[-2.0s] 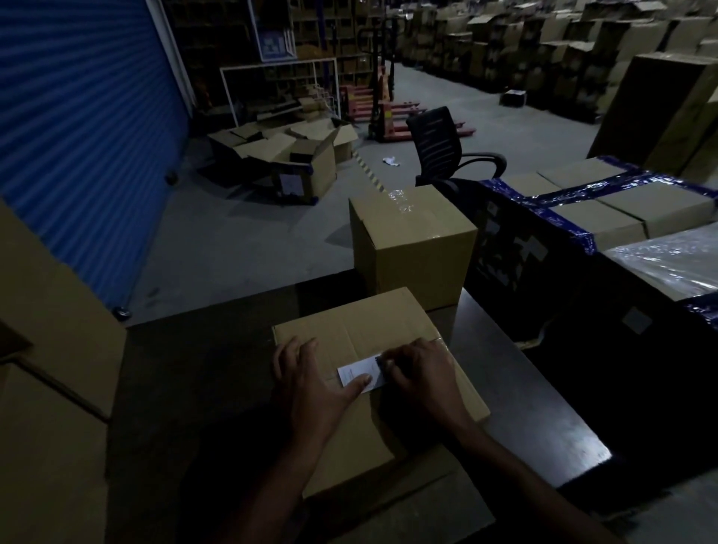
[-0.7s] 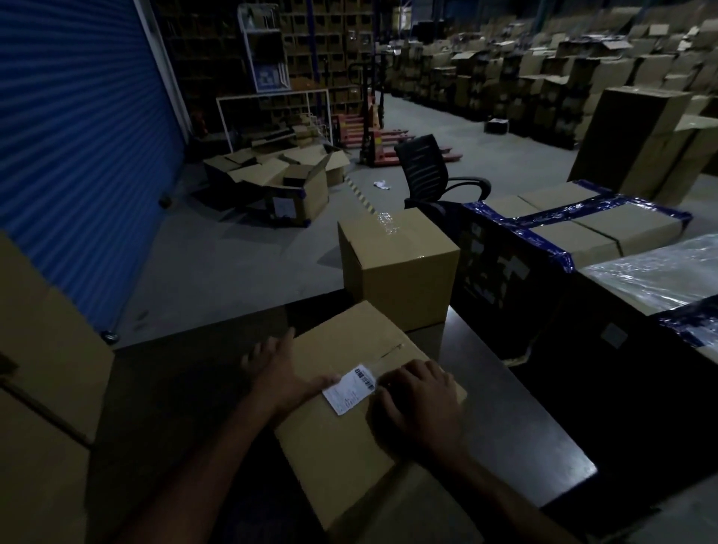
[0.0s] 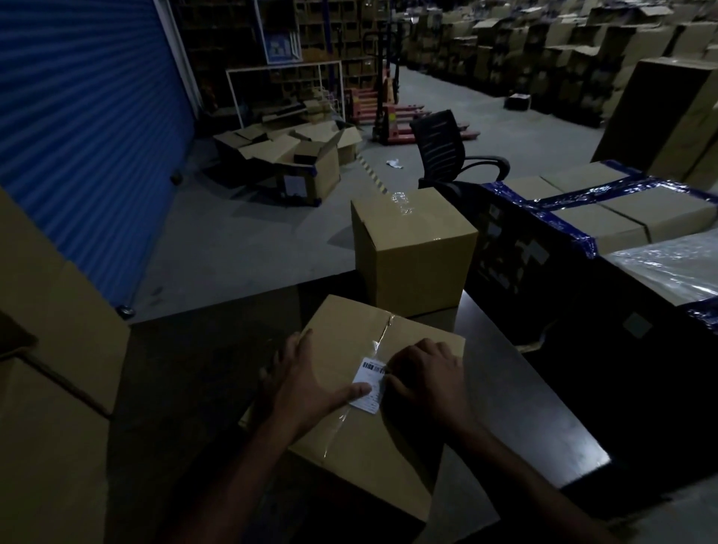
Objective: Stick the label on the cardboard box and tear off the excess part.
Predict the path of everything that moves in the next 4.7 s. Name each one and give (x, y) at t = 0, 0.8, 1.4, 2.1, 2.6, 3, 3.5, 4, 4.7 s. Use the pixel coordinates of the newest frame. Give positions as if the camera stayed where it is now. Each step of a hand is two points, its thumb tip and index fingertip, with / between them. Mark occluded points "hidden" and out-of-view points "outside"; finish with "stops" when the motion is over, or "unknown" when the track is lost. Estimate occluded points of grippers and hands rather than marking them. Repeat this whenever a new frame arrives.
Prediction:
taped brown cardboard box: (361, 406) (357, 407) (358, 408) (380, 410) (385, 410) (385, 410) (385, 411) (383, 413) (364, 413)
white barcode label: (369, 385) (368, 385) (370, 385) (389, 378) (387, 377) (387, 378) (388, 377) (383, 377) (371, 375)
left hand: (369, 383)/(307, 325) (367, 382)/(307, 327) (368, 382)/(305, 325) (374, 363)/(303, 314) (381, 366)/(320, 319) (381, 365)/(319, 320) (383, 367)/(321, 321) (382, 365)/(318, 310) (378, 372)/(311, 320)
right hand: (384, 372)/(390, 361) (375, 368)/(374, 354) (397, 394)/(403, 374) (391, 345)/(386, 343) (395, 358)/(394, 350) (400, 362)/(398, 353) (405, 366)/(403, 355) (393, 397)/(399, 379) (394, 381)/(400, 367)

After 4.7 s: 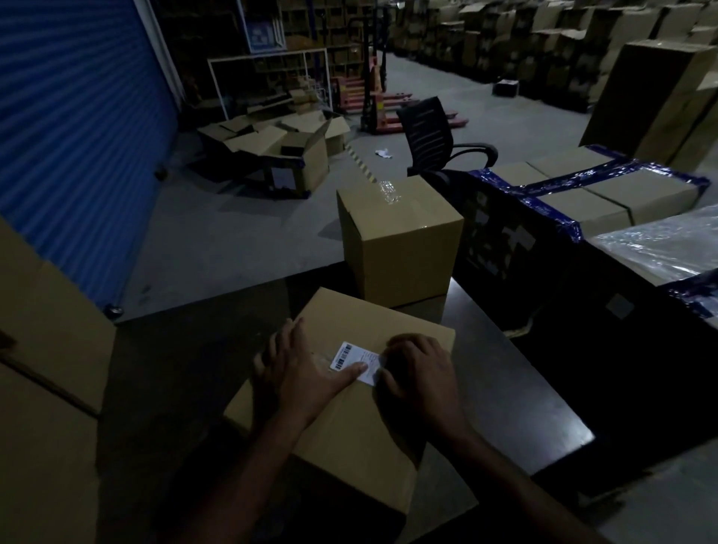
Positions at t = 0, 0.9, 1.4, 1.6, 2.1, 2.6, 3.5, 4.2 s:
right hand: (379, 369)/(385, 355) (378, 369)/(385, 353) (377, 368)/(385, 353) (378, 366)/(387, 352) (378, 364)/(387, 352) (379, 362)/(386, 351) (381, 359)/(391, 356) (383, 350)/(389, 353)

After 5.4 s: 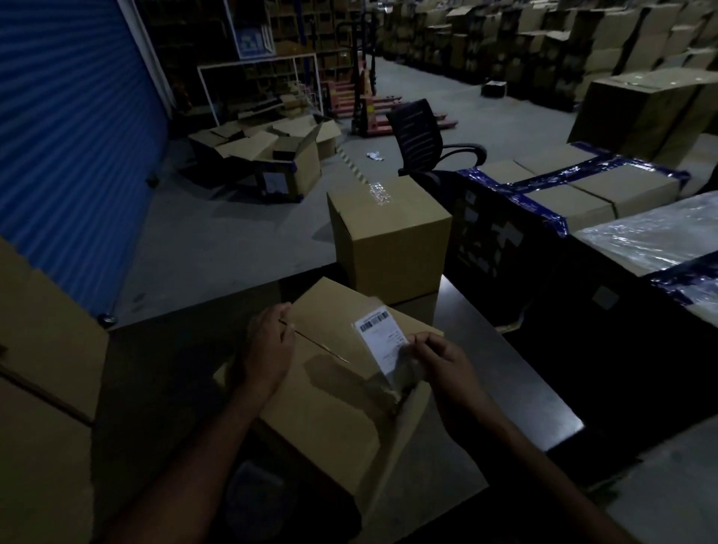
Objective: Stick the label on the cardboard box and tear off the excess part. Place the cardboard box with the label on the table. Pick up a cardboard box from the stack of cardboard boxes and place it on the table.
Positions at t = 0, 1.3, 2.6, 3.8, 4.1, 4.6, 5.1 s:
taped brown cardboard box: (334, 393) (392, 403) (322, 375) (293, 259) stops
white barcode label: (384, 341) outside hidden hidden hidden hidden hidden
left hand: (292, 325)/(289, 305) outside (356, 440)/(305, 389) (271, 270)/(231, 248) (240, 255)/(212, 244) (45, 220)/(42, 223) outside
right hand: (406, 344)/(398, 353) outside (391, 330)/(400, 322) (314, 259)/(322, 245) (289, 258)/(299, 240) (96, 290)/(102, 257) outside

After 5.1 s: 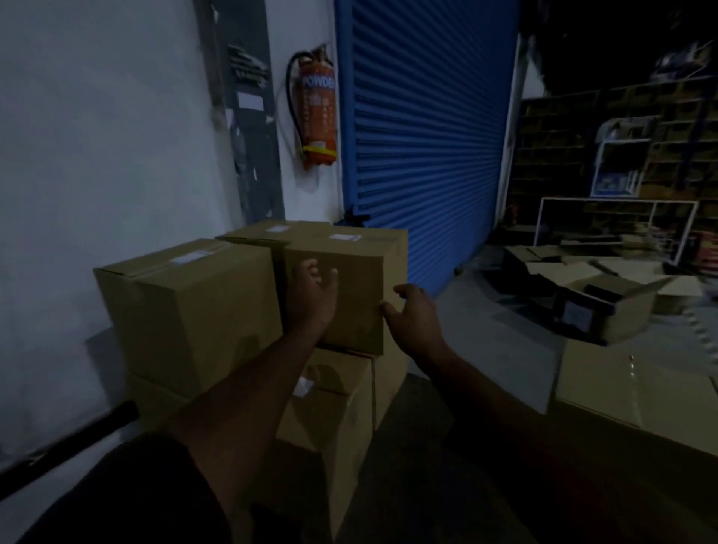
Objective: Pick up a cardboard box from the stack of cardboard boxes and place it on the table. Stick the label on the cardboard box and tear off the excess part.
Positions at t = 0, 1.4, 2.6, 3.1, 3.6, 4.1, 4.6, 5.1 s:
taped brown cardboard box: (348, 289) (343, 295) outside outside outside outside stops
white barcode label: (344, 237) (351, 240) outside outside outside outside outside outside
left hand: (333, 267)/(316, 262) (307, 243)/(292, 244) outside outside/(695, 543) outside outside outside outside
right hand: (382, 300)/(398, 288) (391, 250)/(408, 254) outside outside outside outside outside outside

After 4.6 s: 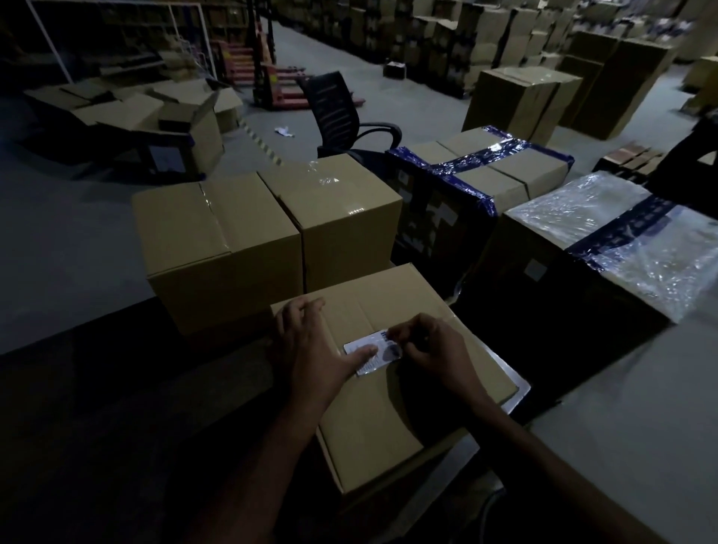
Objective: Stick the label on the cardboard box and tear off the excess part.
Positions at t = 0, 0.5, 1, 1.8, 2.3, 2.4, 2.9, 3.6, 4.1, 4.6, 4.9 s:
white barcode label: (372, 351) (374, 352) (373, 352) (372, 352) (378, 348) (379, 354) (382, 359) stops
left hand: (373, 344)/(321, 300) (372, 344)/(322, 300) (371, 344)/(323, 300) (375, 344)/(320, 300) (375, 342)/(324, 276) (369, 347)/(309, 285) (383, 351)/(319, 285) stops
right hand: (405, 342)/(402, 342) (406, 337)/(411, 336) (410, 343)/(412, 339) (408, 350)/(414, 344) (407, 355)/(413, 350) (409, 346)/(421, 339) (407, 352)/(411, 338) (417, 350)/(417, 343) (418, 352)/(421, 342) (417, 350)/(423, 344) (432, 364)/(439, 352)

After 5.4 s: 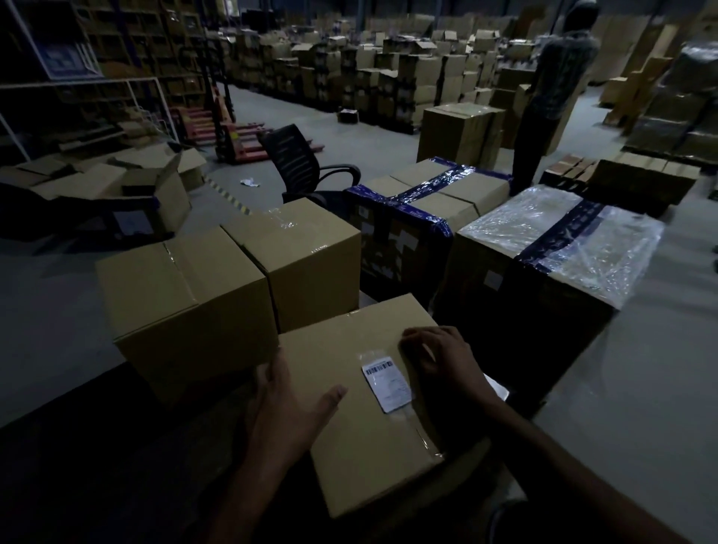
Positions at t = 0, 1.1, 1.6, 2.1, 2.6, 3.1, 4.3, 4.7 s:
white barcode label: (387, 384) (385, 387) (385, 386) (386, 383) (378, 388) (372, 384) (400, 379) (441, 384)
left hand: (342, 383)/(277, 339) (381, 380)/(311, 325) (380, 382)/(312, 327) (386, 372)/(326, 304) (364, 386)/(291, 336) (364, 383)/(293, 339) (345, 364)/(297, 337) (339, 360)/(303, 324)
right hand: (413, 352)/(402, 341) (397, 370)/(390, 361) (398, 370)/(388, 363) (399, 388)/(404, 377) (384, 373)/(382, 361) (379, 363)/(379, 357) (402, 381)/(402, 359) (448, 390)/(442, 388)

